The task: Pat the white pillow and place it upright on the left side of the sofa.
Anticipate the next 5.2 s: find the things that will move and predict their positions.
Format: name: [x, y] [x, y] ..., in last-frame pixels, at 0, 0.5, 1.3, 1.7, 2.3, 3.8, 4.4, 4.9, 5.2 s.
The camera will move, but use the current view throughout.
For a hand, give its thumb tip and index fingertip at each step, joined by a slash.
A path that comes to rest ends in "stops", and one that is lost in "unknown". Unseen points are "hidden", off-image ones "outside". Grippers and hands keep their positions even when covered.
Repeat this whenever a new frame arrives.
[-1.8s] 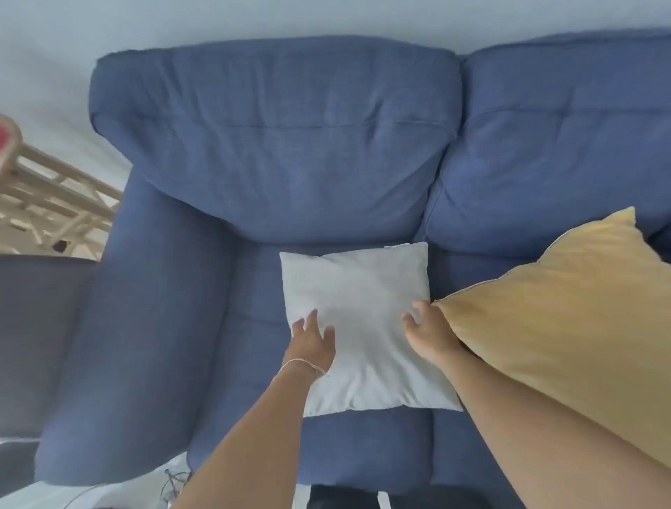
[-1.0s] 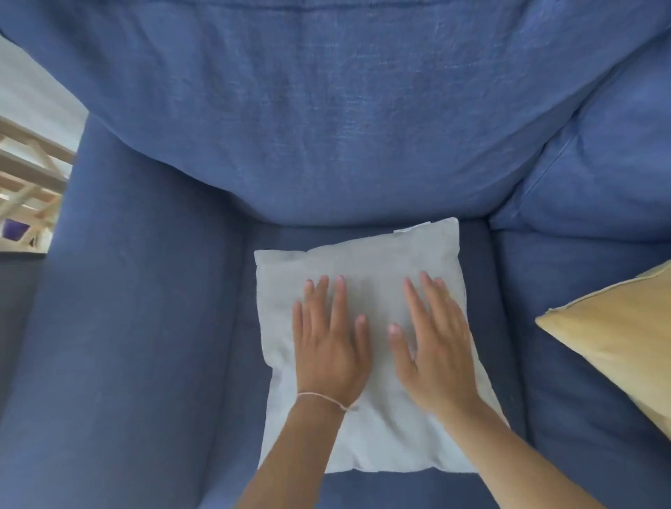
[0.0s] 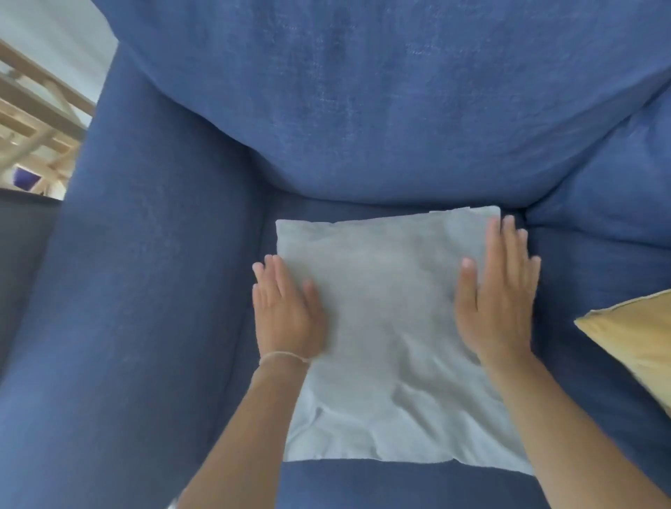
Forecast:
white pillow: [398, 331] [393, 339] [387, 333] [396, 323] [424, 153] [406, 185] [414, 174] [405, 170] [374, 202]
left hand: [303, 286]/[278, 270] [340, 376]/[304, 347] [297, 253]/[299, 273] [298, 248]/[304, 262] [266, 15]/[268, 62] [302, 229]/[305, 239] [271, 100]/[293, 139] [261, 59]/[275, 116] [500, 150]/[478, 87]
right hand: [473, 264]/[493, 228] [457, 384]/[476, 350] [472, 276]/[487, 266] [499, 242]/[490, 252] outside [524, 229]/[515, 235] [599, 135]/[573, 170] [630, 57]/[616, 119] outside

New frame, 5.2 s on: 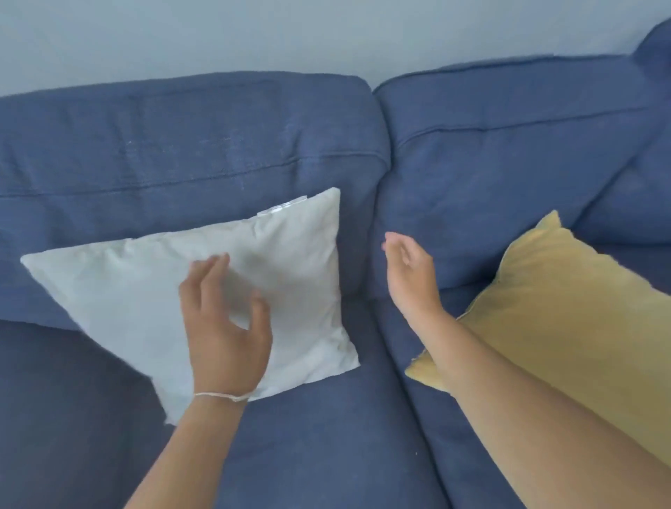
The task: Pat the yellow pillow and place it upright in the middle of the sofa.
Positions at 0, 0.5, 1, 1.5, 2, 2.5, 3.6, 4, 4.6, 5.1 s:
yellow pillow: [577, 331] outside [661, 343] [650, 346] [604, 348] [586, 355] [569, 365] [580, 355] [534, 241] [499, 245]
left hand: [254, 297]/[227, 262] [563, 327]/[517, 301] [600, 322]/[559, 289] [526, 299]/[502, 302] [539, 289]/[508, 269] [532, 303]/[506, 281] [529, 314]/[501, 282] [488, 245]/[483, 268] [437, 128]/[440, 164] [435, 311]/[425, 301]
right hand: [390, 239]/[379, 235] [615, 294]/[605, 271] [647, 317]/[626, 290] outside/[661, 309] [602, 286]/[594, 267] [568, 286]/[553, 269] [596, 300]/[603, 282] [647, 251]/[636, 274] outside/[656, 145] [638, 294]/[625, 276]

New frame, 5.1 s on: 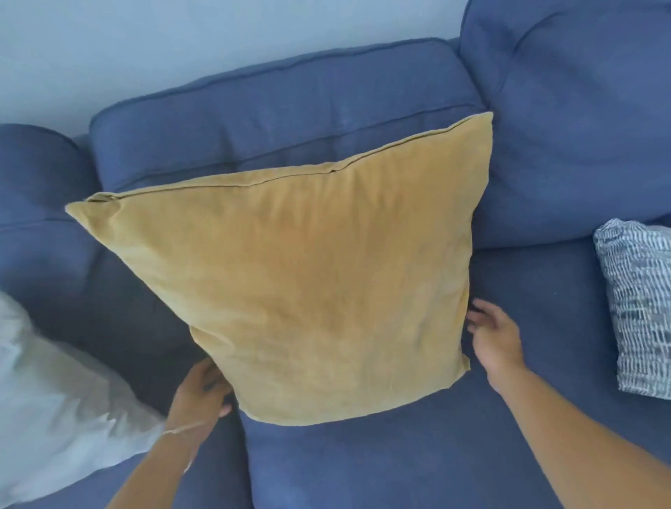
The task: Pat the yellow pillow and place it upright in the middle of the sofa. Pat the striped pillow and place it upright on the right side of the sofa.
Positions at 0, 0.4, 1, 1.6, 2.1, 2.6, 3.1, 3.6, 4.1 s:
yellow pillow: [330, 278] [330, 278] [439, 281] stops
striped pillow: [645, 310] [645, 310] [645, 310] outside [654, 349] [666, 320] [645, 207] [574, 230] [562, 240]
left hand: [231, 375]/[230, 359] [245, 409]/[250, 413] [439, 414]/[430, 397] outside outside/[648, 243] [632, 199]/[619, 224] [617, 116]/[600, 142] [596, 304]/[571, 286] [572, 309]/[569, 314]
right hand: [482, 324]/[472, 300] [461, 354]/[447, 349] [496, 427]/[490, 395] outside outside outside outside outside outside

